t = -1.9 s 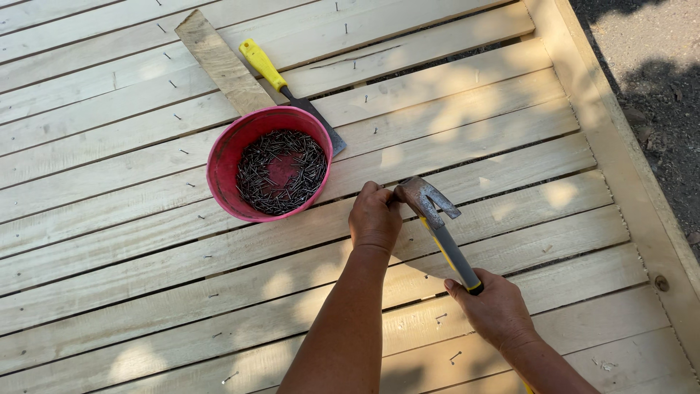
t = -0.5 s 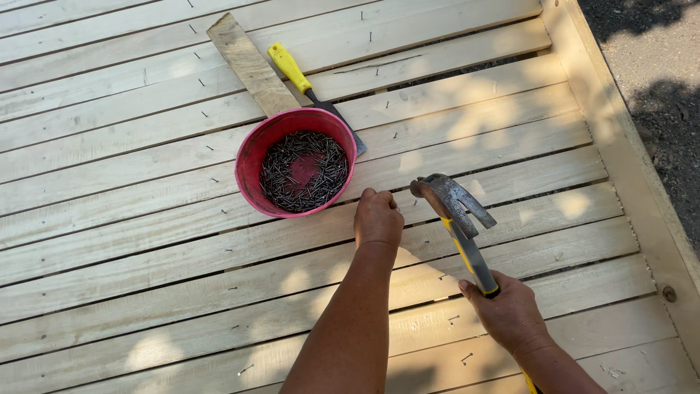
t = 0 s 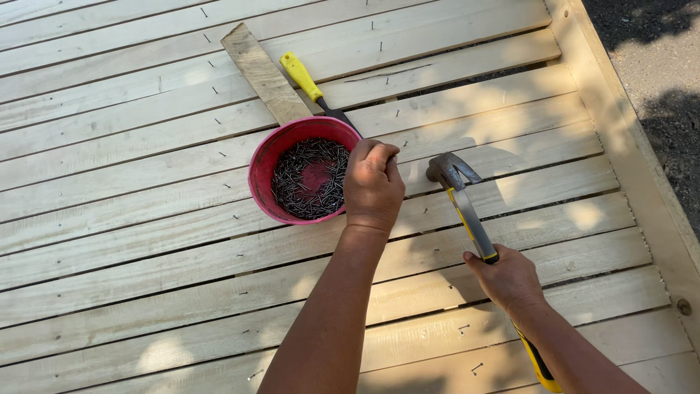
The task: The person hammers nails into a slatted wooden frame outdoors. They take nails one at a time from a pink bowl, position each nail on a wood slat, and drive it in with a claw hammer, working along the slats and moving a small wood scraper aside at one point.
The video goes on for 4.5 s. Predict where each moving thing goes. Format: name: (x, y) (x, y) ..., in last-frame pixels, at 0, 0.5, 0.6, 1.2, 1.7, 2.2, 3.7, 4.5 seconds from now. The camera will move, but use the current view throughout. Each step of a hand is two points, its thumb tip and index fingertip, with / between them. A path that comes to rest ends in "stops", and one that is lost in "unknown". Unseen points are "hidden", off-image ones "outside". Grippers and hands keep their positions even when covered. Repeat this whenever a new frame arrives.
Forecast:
small steel nail: hidden hidden hidden hidden hidden (418, 162) (396, 179) (409, 186)
left hand: (392, 161)/(393, 154) (346, 185)/(347, 175) (347, 183)/(348, 177) (336, 167)/(337, 157) (332, 172)/(336, 156) (416, 159)/(414, 156) (395, 179)/(398, 176) (408, 187)/(408, 183)
right hand: (463, 255)/(477, 268) (463, 248)/(475, 251) (463, 247)/(475, 250) (462, 247)/(475, 260) (462, 248)/(475, 265) (459, 250)/(472, 263) stops

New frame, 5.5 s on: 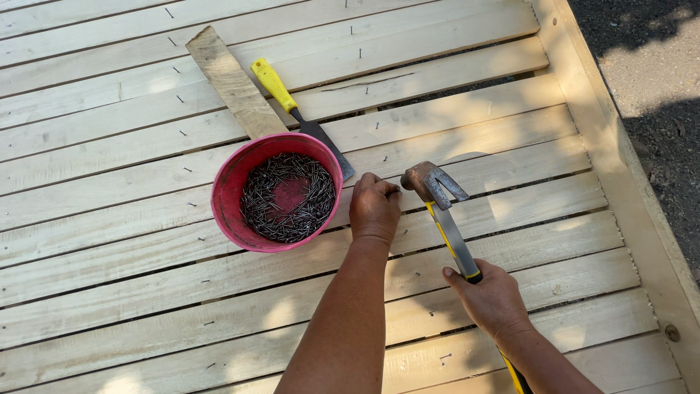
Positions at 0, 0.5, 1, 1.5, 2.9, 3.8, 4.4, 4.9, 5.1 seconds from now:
claw hammer with yellow and gray handle: (458, 247) (458, 249) (448, 248) (452, 241) (416, 249) (417, 253) (420, 262) stops
pink bowl of nails: (278, 192) (278, 192) (278, 192) (278, 192) (278, 194) (293, 255) stops
yellow-handled scraper: (300, 117) (300, 117) (300, 117) (300, 117) (300, 117) (300, 117) (293, 131) (273, 148) (270, 149)
short wooden block: (236, 83) (236, 83) (236, 83) (236, 83) (236, 83) (236, 83) (236, 83) (209, 123) (206, 122)
left hand: (399, 193)/(396, 191) (385, 198)/(384, 194) (379, 205)/(377, 203) (380, 203)/(379, 203) (307, 181)/(276, 137) (348, 162)/(335, 127) (320, 164)/(323, 138) (309, 162)/(307, 152) (285, 163)/(292, 138)
right hand: (444, 270)/(456, 278) (443, 272)/(457, 281) (437, 271)/(450, 276) (437, 264)/(450, 271) (400, 270)/(411, 286) (402, 276)/(411, 290) (408, 286)/(413, 302) stops

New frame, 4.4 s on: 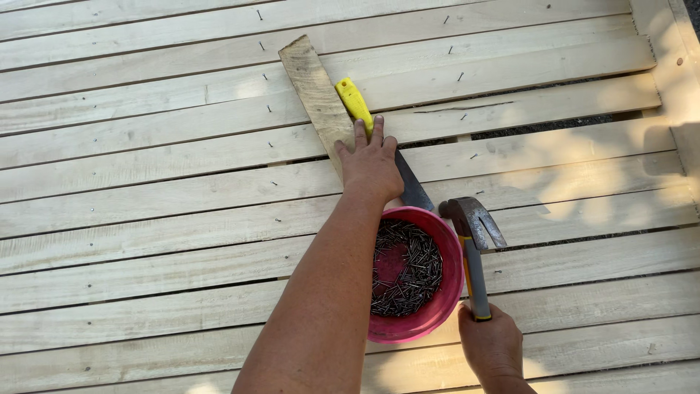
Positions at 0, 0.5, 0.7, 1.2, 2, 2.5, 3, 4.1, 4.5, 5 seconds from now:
claw hammer with yellow and gray handle: (476, 281) (477, 281) (478, 283) (479, 282) (484, 266) (481, 284) (488, 272) (479, 278) (480, 273) (488, 295)
yellow-handled scraper: (381, 144) (359, 161) (359, 162) (353, 170) (302, 226) (336, 249) (346, 272) stops
short wooden block: (323, 109) (298, 130) (295, 128) (288, 129) (288, 129) (288, 129) (287, 124) (299, 136) (292, 178) (271, 197)
left hand: (385, 173)/(389, 145) (376, 170)/(371, 158) (352, 169)/(358, 143) (346, 167)/(363, 154) (317, 205)/(292, 220) (341, 236)/(339, 227) (334, 194)/(332, 172) (332, 203)/(286, 155) (334, 202)/(334, 181) (329, 228)/(314, 209)
right hand: (464, 304)/(465, 320) (464, 305)/(469, 320) (465, 307)/(469, 324) (464, 303)/(473, 312) (457, 273)/(467, 290) (456, 291)/(472, 313) (464, 270)/(471, 298) (456, 280)/(463, 294) (453, 274)/(463, 296) (460, 293)/(476, 317)

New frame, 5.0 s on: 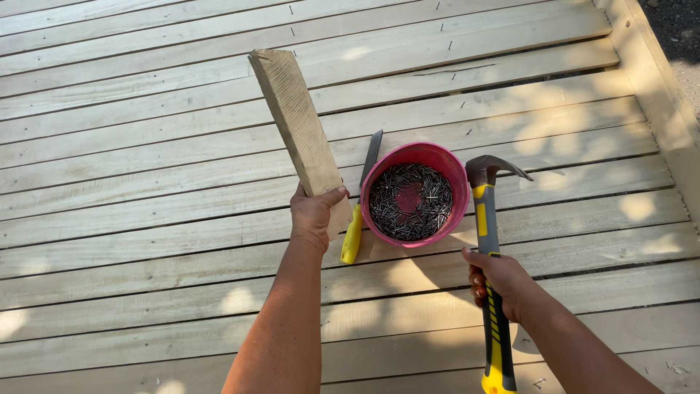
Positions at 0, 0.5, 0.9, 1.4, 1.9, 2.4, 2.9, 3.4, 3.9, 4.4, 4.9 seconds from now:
claw hammer with yellow and gray handle: (489, 250) (525, 267) (563, 299) (566, 303) (568, 295) (564, 298) (567, 295) (596, 327) (617, 345) (610, 347) (608, 350)
pink bowl of nails: (415, 195) (415, 195) (415, 195) (415, 195) (417, 197) (409, 200) (417, 194) (566, 162) (571, 186) stops
short wooden block: (302, 140) (441, 200) (470, 253) (470, 261) stops
left hand: (345, 188)/(333, 176) (408, 262)/(406, 230) (429, 269)/(424, 246) (428, 218)/(427, 190) (432, 206)/(437, 196) (429, 181)/(415, 179) (434, 216)/(429, 182) (540, 212)/(550, 196) (517, 212)/(521, 203) (528, 192)/(531, 189) (515, 200)/(534, 190)
right hand: (464, 251)/(478, 269) (495, 270)/(511, 291) (530, 296)/(543, 319) (537, 299)/(543, 321) (540, 293)/(549, 319) (535, 295)/(546, 320) (540, 299)/(552, 323) (568, 328)/(575, 356) (592, 344)/(595, 365) (585, 344)/(587, 361) (580, 346)/(579, 365)

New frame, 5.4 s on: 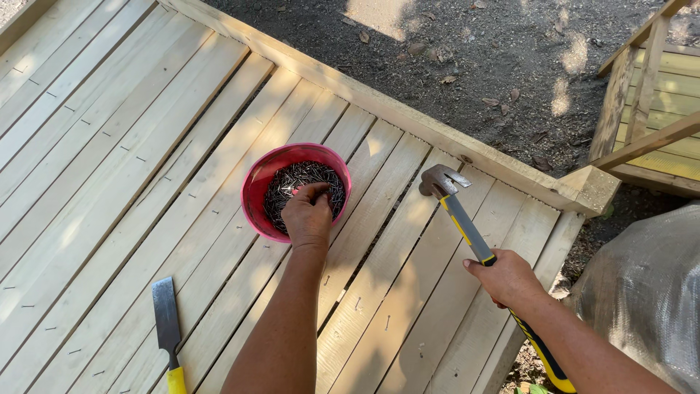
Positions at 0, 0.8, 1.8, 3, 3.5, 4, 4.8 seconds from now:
claw hammer with yellow and gray handle: (478, 246) (523, 272) (530, 319) (546, 330) (564, 319) (557, 316) (571, 310)
small steel nail: (327, 194) (453, 191) (505, 217) (517, 221) (519, 220) (516, 221) hidden
left hand: (327, 193)/(328, 185) (455, 189)/(455, 186) (505, 218)/(503, 215) (516, 223)/(516, 219) (520, 223)/(515, 221) (518, 225)/(516, 223) (499, 244)/(504, 242)
right hand: (465, 263)/(479, 270) (511, 294)/(522, 304) (514, 344)/(522, 364) (523, 350)/(530, 359) (540, 332)/(546, 348) (536, 331)/(543, 345) (548, 322)/(557, 339)

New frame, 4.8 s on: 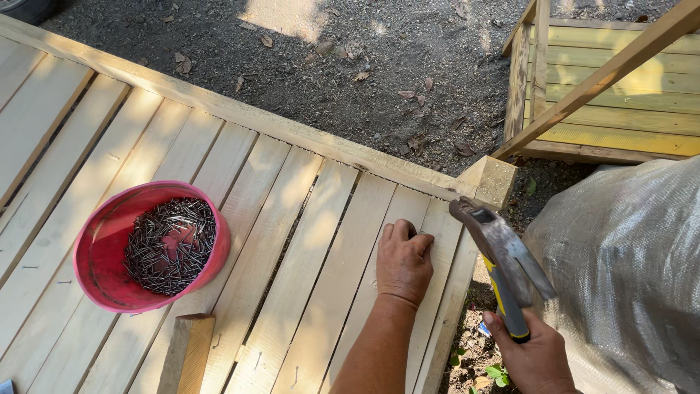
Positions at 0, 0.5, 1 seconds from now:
claw hammer with yellow and gray handle: (506, 298) (497, 285) (505, 279)

